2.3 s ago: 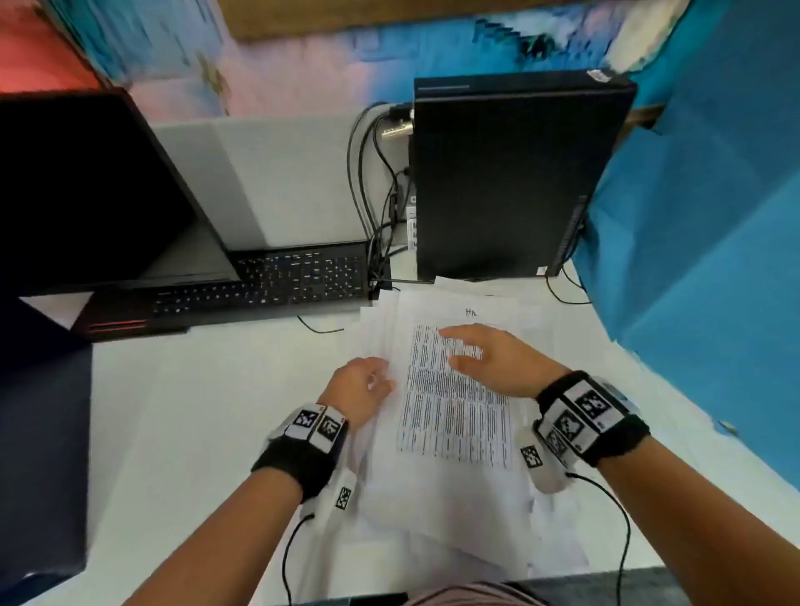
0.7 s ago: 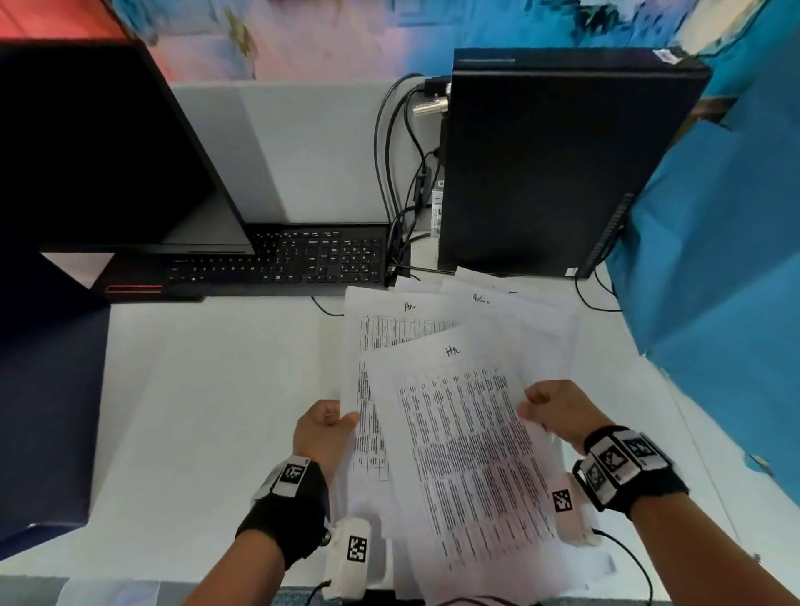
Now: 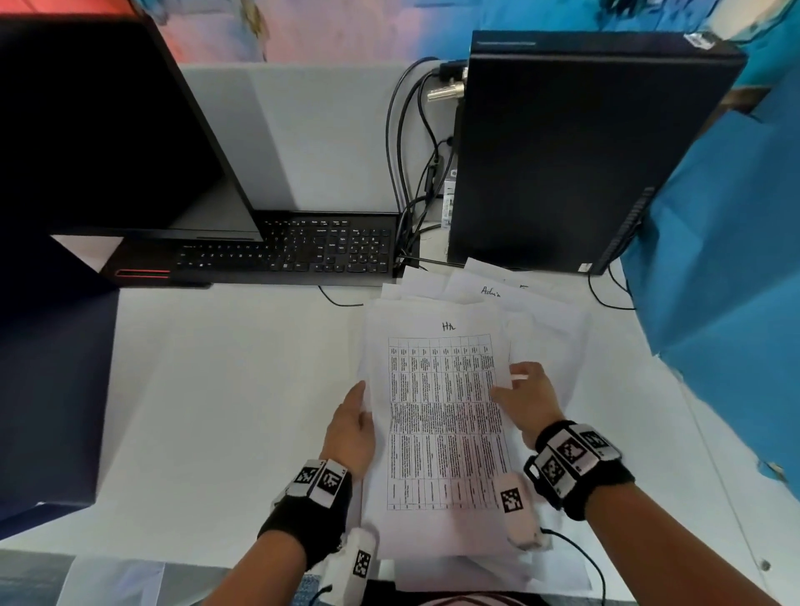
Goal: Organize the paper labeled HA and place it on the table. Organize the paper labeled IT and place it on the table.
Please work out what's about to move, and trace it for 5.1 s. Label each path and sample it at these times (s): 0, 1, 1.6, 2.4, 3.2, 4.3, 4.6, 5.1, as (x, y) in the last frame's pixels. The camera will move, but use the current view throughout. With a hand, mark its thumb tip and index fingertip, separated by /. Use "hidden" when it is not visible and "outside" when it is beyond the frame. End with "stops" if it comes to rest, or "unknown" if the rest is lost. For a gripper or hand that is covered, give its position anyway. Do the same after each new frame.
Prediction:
printed sheets labeled HA: (444, 431) (455, 434) (464, 453) (435, 369) (363, 309) (187, 357) stops
printed sheets labeled IT: hidden hidden (451, 360) (451, 360) (451, 360) (451, 360) (451, 360) (443, 413)
left hand: (363, 412)/(362, 382) (394, 405)/(374, 390) (396, 446)/(423, 435) (378, 375)/(373, 359) (295, 320)/(277, 300) (180, 403)/(165, 378) (212, 412)/(180, 378) (357, 399)/(359, 386)
right hand: (495, 391)/(506, 374) (512, 376)/(513, 384) (512, 389)/(506, 382) (488, 353)/(482, 342) (430, 305)/(430, 290) (257, 347)/(244, 345) (277, 343)/(272, 337) (501, 363)/(507, 350)

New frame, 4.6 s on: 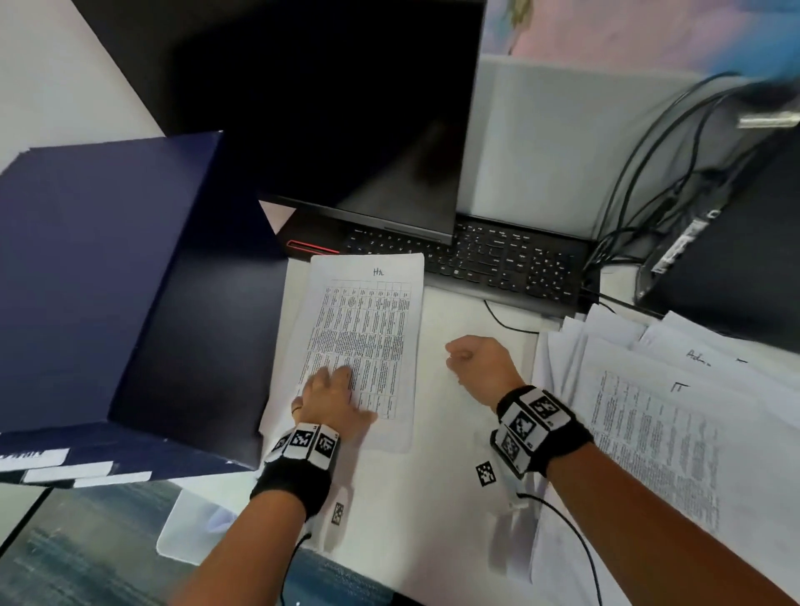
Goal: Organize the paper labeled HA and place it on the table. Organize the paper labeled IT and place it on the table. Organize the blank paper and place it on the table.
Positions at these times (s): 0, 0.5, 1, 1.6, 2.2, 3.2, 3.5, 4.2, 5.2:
printed sheets labeled HA: (356, 349) (360, 267) stops
printed sheets labeled IT: (656, 462) (656, 497) (668, 506) (670, 526) (649, 525) (657, 523) (648, 484) (400, 405) (347, 381)
left hand: (374, 410)/(345, 364) (550, 450)/(546, 431) (594, 462)/(604, 436) (592, 462)/(584, 491) (570, 444)/(548, 403) (594, 447)/(582, 450) (584, 448)/(556, 418) (330, 442)/(351, 411) (390, 422)/(361, 383)
right hand: (454, 358)/(446, 348) (716, 450)/(722, 434) (723, 466)/(738, 449) (726, 455)/(728, 444) (729, 458)/(737, 453) (726, 458)/(710, 433) (734, 448)/(713, 435) (479, 397)/(465, 399) (500, 375)/(488, 371)

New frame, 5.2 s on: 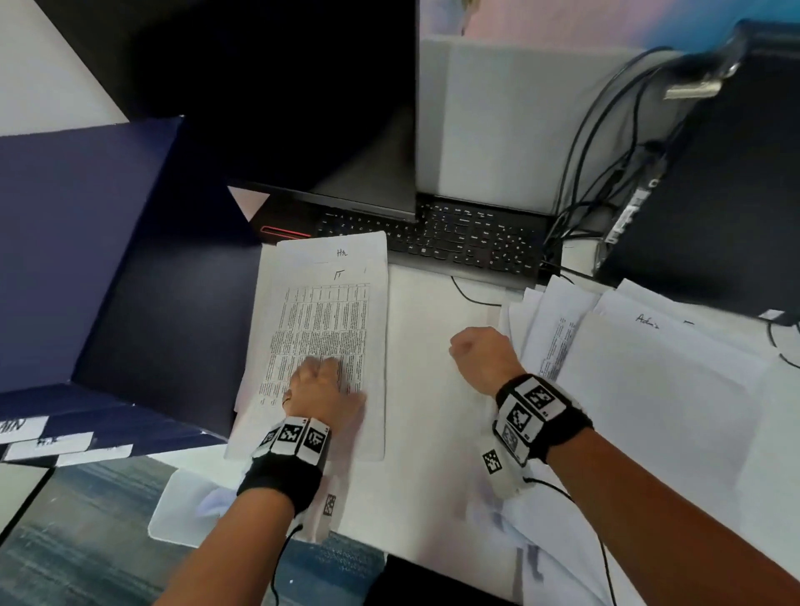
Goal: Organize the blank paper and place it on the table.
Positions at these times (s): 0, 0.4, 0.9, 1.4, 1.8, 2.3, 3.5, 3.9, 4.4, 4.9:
printed sheets labeled IT: (319, 356) (297, 355) stops
blank white paper: (650, 431) (650, 431) (730, 502) (693, 487) (668, 485) (594, 473) (592, 499) (598, 510) (515, 422) (358, 389)
loose pile of printed papers: (619, 437) (619, 437) (623, 462) (611, 460) (589, 456) (534, 448) (530, 440) stops
left hand: (359, 392)/(332, 358) (519, 413)/(516, 401) (570, 440)/(548, 414) (550, 431)/(530, 399) (526, 413)/(508, 411) (480, 429)/(454, 387) (486, 431)/(457, 383) (508, 436)/(515, 421) (434, 374)/(427, 364) (292, 434)/(298, 397)
right hand: (460, 344)/(451, 342) (641, 390)/(622, 384) (665, 431)/(714, 407) (674, 412)/(699, 385) (679, 407)/(696, 373) (608, 390)/(616, 368) (632, 425)/(625, 424) (610, 399)/(598, 393) (563, 384)/(552, 375) (425, 366)/(412, 367)

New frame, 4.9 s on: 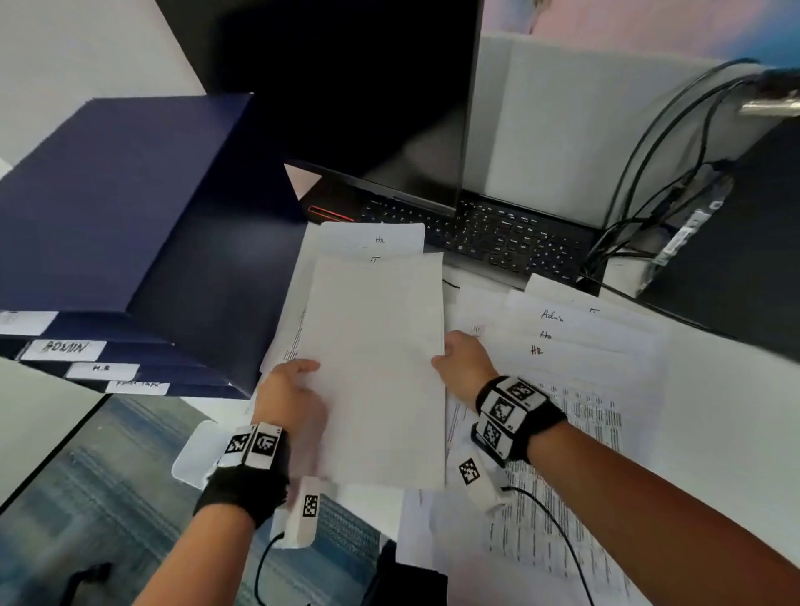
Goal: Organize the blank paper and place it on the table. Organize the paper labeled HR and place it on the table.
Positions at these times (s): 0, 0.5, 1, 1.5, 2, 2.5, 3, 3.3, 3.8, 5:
blank white paper: (372, 369) (338, 367) stops
printed sheets labeled HR: (569, 456) (569, 456) (569, 456) (560, 480) (567, 485) (564, 480) (574, 488) (577, 483) (577, 485) (570, 486)
left hand: (305, 400)/(316, 367) (335, 390)/(322, 364) (408, 375)/(401, 349) (486, 408)/(491, 376) (513, 404)/(508, 406) (496, 364)/(489, 372) (507, 341)/(518, 349) (503, 343)/(503, 337) (510, 348)/(510, 350) (507, 345)/(502, 319)
right hand: (441, 358)/(428, 356) (401, 358)/(396, 350) (542, 370)/(539, 366) (585, 411)/(612, 383) (630, 396)/(639, 388) (645, 402)/(648, 402) (641, 401)/(647, 404) (643, 402)/(645, 403) (640, 403)/(638, 402) (631, 420)/(634, 408)

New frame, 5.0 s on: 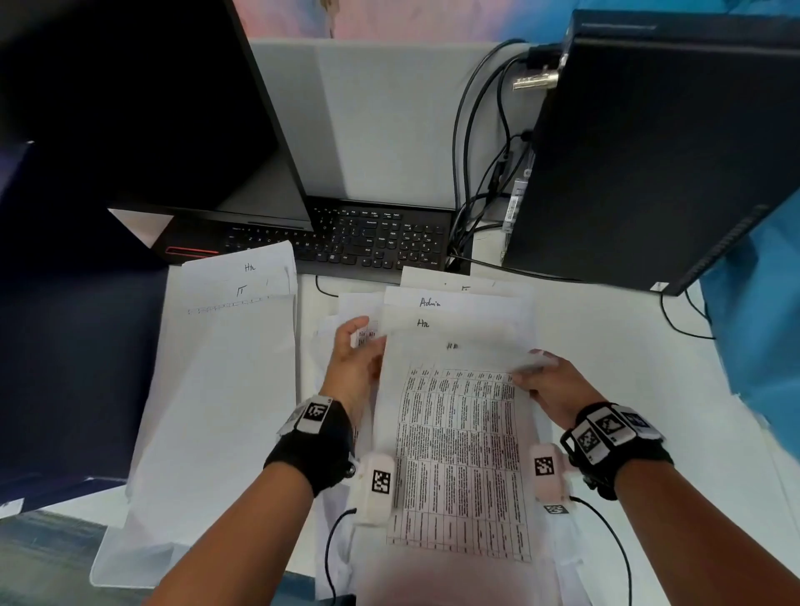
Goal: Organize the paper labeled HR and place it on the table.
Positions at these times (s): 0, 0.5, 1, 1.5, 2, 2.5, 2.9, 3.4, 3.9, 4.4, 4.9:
printed sheets labeled HR: (459, 466) (465, 469) (467, 473) (473, 468) (472, 469) (473, 476) (472, 475) (472, 464) (458, 441) (423, 415) (379, 394)
left hand: (382, 347)/(372, 323) (388, 346)/(396, 335) (385, 353)/(392, 349) (389, 377)/(403, 368) (378, 319)/(384, 310) (394, 336)/(408, 304) (388, 345)/(401, 335) (386, 345)/(398, 339) (410, 385)/(398, 358) (366, 364)/(355, 343) (307, 375)/(303, 371)
right hand: (513, 381)/(511, 370) (513, 378)/(513, 372) (511, 381)/(513, 375) (506, 376)/(522, 362) (507, 381)/(526, 341) (510, 391)/(512, 381) (503, 386)/(507, 377) (508, 376)/(518, 354) (513, 362)/(510, 347) (484, 359)/(483, 343) (438, 366)/(448, 343)

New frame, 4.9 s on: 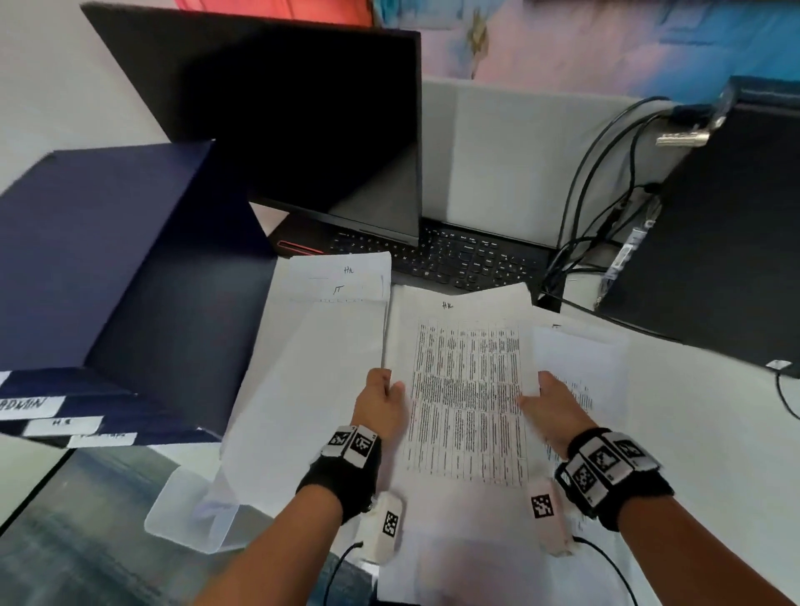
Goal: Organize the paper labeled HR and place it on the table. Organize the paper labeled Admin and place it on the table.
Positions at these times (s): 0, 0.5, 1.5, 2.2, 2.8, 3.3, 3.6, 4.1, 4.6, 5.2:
printed sheets labeled IT: (334, 290) (329, 290) (302, 280) (335, 277) (328, 294) stops
blank white paper: (310, 397) (297, 395) (306, 388) (336, 384) (304, 404) stops
printed sheets labeled HR: (464, 412) (456, 406) (355, 338) (352, 335) hidden hidden hidden hidden hidden hidden
printed sheets labeled Admin: (552, 340) (552, 340) (552, 340) (552, 340) (552, 340) (525, 457) (526, 475) (542, 481) stops
left hand: (396, 379)/(390, 375) (362, 369)/(344, 358) (312, 372)/(314, 351) (337, 376)/(338, 348) (422, 388)/(417, 368) (457, 420)/(461, 387) (454, 443)/(476, 451) (484, 424)/(470, 411) (454, 435)/(476, 432) (488, 416)/(489, 400)
right hand: (523, 397)/(533, 377) (524, 402)/(528, 392) (396, 334)/(387, 327) (389, 337)/(387, 322) (560, 409)/(556, 392) (599, 423)/(610, 401) (591, 429)/(605, 429) (581, 419)/(588, 414) (588, 426)/(594, 403) (603, 418)/(620, 400)

